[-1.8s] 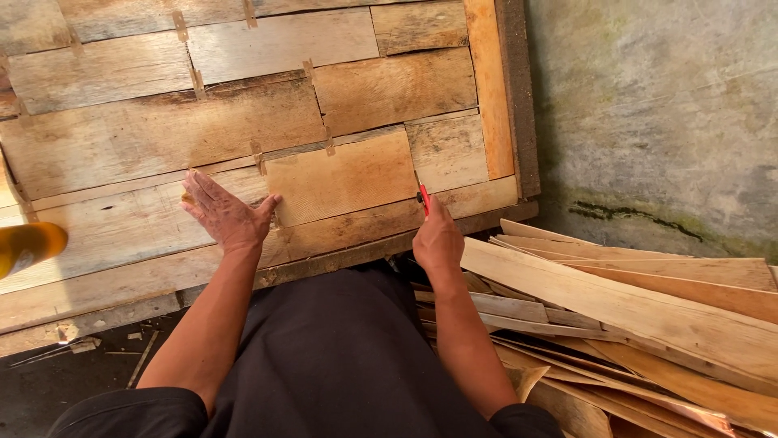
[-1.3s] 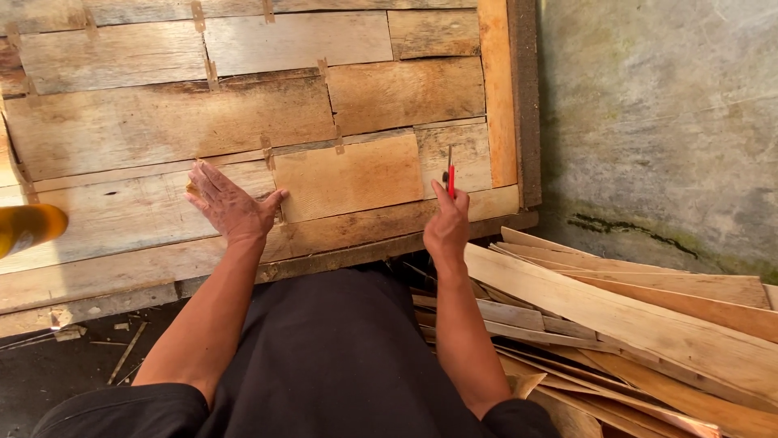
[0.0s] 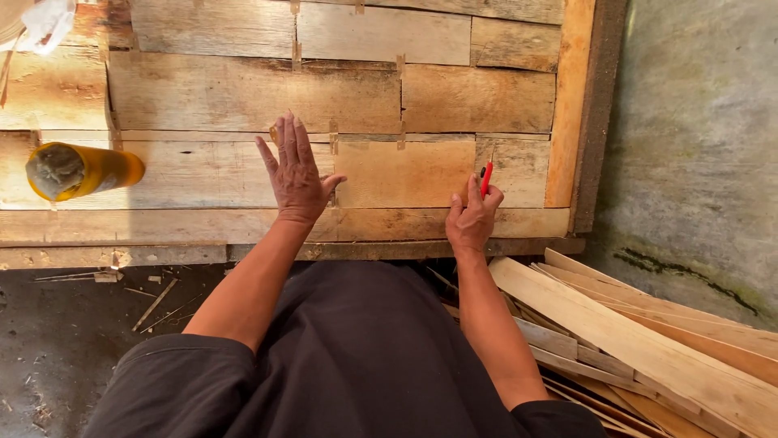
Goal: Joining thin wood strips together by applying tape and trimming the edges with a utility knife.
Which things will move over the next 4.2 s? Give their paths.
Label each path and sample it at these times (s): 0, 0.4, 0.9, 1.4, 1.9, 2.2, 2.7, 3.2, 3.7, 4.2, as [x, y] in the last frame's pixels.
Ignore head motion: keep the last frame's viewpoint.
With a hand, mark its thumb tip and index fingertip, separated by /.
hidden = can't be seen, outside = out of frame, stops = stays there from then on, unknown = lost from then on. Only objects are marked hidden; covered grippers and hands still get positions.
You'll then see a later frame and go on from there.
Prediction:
red utility knife: [486, 179] [486, 178] [500, 175] [486, 206] [482, 197] [486, 208] [486, 208] [481, 203] [485, 218] [494, 212]
strip of brown paper tape: [275, 131] [425, 119] [459, 105] [458, 99] [458, 99] [461, 100] [461, 99] [460, 102] [464, 101] [462, 109]
left hand: [345, 180]/[294, 120] [437, 161]/[448, 123] [484, 155]/[483, 104] [484, 153]/[483, 99] [487, 156]/[483, 98] [485, 156]/[484, 99] [483, 159]/[484, 100] [485, 159]/[485, 100] [485, 161]/[485, 102] [485, 166]/[486, 107]
right hand: [455, 195]/[475, 174] [458, 193]/[477, 173] [478, 194]/[491, 171] [485, 219]/[494, 198] [483, 222]/[489, 196] [482, 224]/[494, 199] [487, 225]/[495, 201] [483, 229]/[493, 199] [486, 243]/[494, 212] [496, 236]/[504, 206]

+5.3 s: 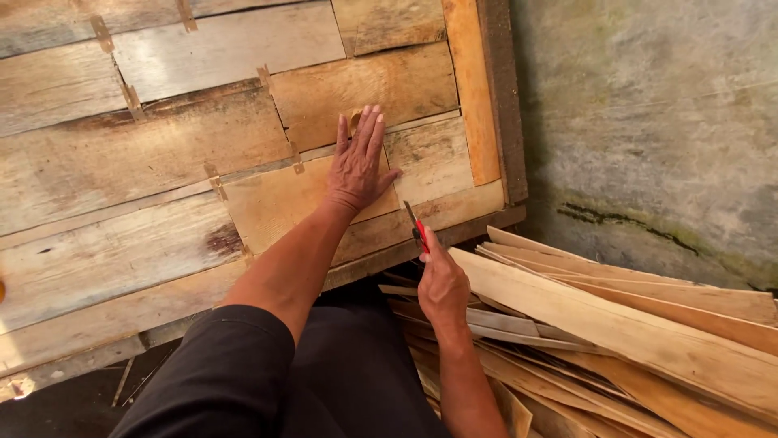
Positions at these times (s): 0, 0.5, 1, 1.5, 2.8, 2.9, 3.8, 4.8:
red utility knife: [421, 234] [412, 220] [410, 224] [424, 230] [408, 225] [410, 224] [445, 231] [465, 176]
left hand: [400, 173]/[378, 114] [403, 172]/[380, 113] [402, 173]/[384, 113] [402, 172]/[381, 113] [401, 173]/[380, 113] [401, 169]/[381, 113] [399, 172]/[381, 113] [401, 198]/[392, 129]
right hand: [429, 259]/[428, 228] [422, 250]/[423, 214] [421, 251]/[421, 220] [432, 257]/[435, 224] [420, 255]/[420, 219] [422, 258]/[423, 222] [433, 254]/[459, 230] [407, 185]/[411, 170]

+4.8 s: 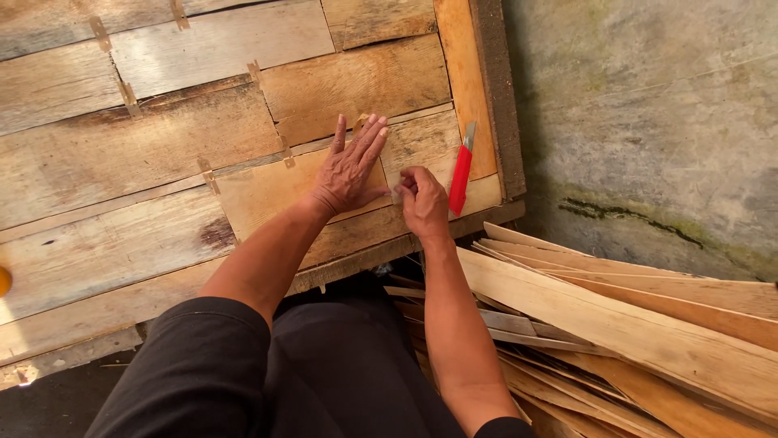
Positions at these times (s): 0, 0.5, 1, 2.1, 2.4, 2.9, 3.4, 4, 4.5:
strip of brown paper tape: [362, 120] [332, 137] [385, 207] [389, 199] [376, 187] [268, 195] [125, 250] outside outside
left hand: [395, 195]/[385, 126] [350, 170]/[329, 136] [384, 212]/[385, 206] [386, 217]/[390, 203] [366, 203]/[378, 190] [245, 254]/[238, 197] [37, 337]/[69, 262] outside outside
right hand: [402, 182]/[406, 168] [388, 188]/[399, 176] [392, 198]/[387, 191] [386, 197]/[390, 198] [380, 190]/[379, 188] [288, 196]/[299, 178] [193, 247]/[197, 239] [116, 259]/[88, 265] [73, 286]/[88, 255]

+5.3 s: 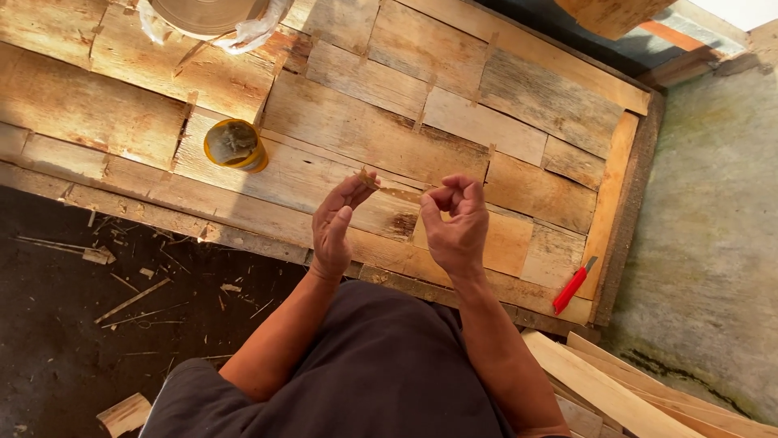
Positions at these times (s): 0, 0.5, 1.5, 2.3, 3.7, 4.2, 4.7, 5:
strip of brown paper tape: [395, 190] [398, 203] [478, 188] [324, 169] [337, 191] [332, 160] [327, 162] [327, 166]
yellow bottle with sponge top: [236, 146] [236, 146] [237, 151] [338, 173] stops
left hand: [344, 205]/[360, 171] [340, 215]/[359, 189] [267, 157]/[180, 142] [337, 197]/[305, 155] [345, 198]/[344, 179] [330, 176]/[334, 178] [326, 173]/[332, 178] [323, 180]/[329, 187]
right hand: [424, 197]/[441, 182] [440, 207]/[462, 201] [505, 197]/[529, 199] [356, 171]/[369, 163] [354, 182]/[356, 160] [340, 138]/[334, 127] [332, 140]/[332, 122] [340, 138]/[345, 106]

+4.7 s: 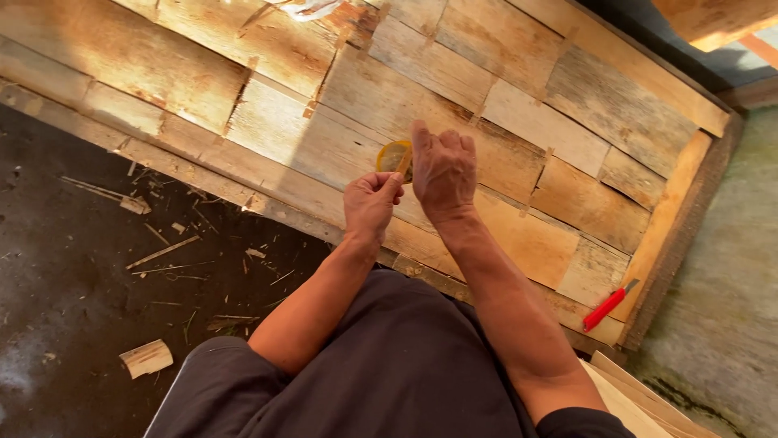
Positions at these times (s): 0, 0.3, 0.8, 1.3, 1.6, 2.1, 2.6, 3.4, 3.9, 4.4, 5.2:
strip of brown paper tape: [404, 163] [400, 165] [399, 196] [491, 237] [535, 258] [593, 271] [625, 295] [688, 324] [617, 279] [598, 269] [600, 271]
left hand: [398, 172]/[402, 178] [394, 179]/[398, 187] [392, 214]/[394, 218] [478, 257]/[479, 256] [526, 278]/[524, 278] [585, 293]/[582, 289] [618, 317]/[615, 314] [670, 341]/[674, 307] [609, 281]/[604, 289] [585, 264]/[586, 274] [588, 268]/[585, 272]
right hand: [416, 143]/[420, 123] [424, 142]/[438, 108] [426, 145]/[436, 136] [506, 227]/[500, 217] [550, 248]/[545, 242] [662, 277]/[665, 259] [636, 287]/[626, 283] [714, 329]/[719, 332] [638, 270]/[639, 276] [618, 249]/[621, 250] [614, 251]/[623, 253]

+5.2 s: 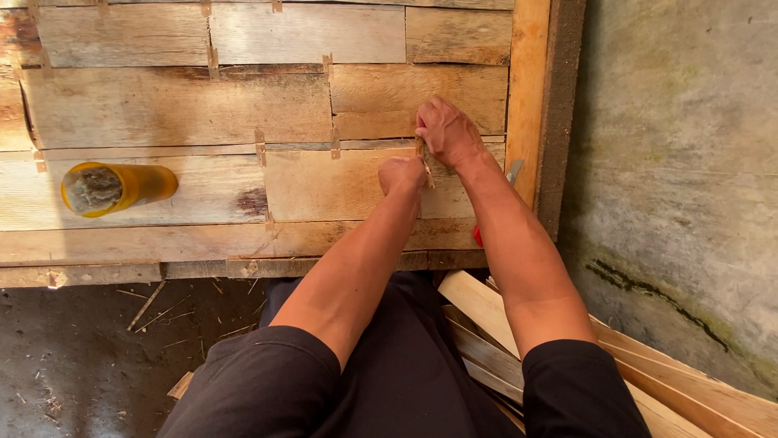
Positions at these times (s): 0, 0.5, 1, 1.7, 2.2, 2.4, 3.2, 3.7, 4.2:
red utility knife: [479, 231] [479, 231] [479, 231] [479, 231] [479, 231] [479, 231] [479, 231] [477, 206] [348, 148]
strip of brown paper tape: [423, 159] [421, 168] [420, 171] [418, 164] [410, 188] [356, 189] [324, 211] [322, 218] [296, 222]
left hand: [419, 160]/[417, 166] [417, 162]/[416, 172] [413, 157]/[408, 170] [419, 160]/[424, 158] [417, 187]/[414, 192] [362, 175]/[365, 188] [319, 186]/[325, 196] [319, 190]/[324, 200] [295, 198]/[297, 201]
right hand: [418, 130]/[426, 128] [411, 147]/[433, 120] [415, 154]/[428, 117] [415, 154]/[431, 116] [401, 159]/[421, 121] [392, 142]/[414, 117] [435, 92]/[433, 103] [476, 186]/[506, 178] [341, 133]/[361, 122]

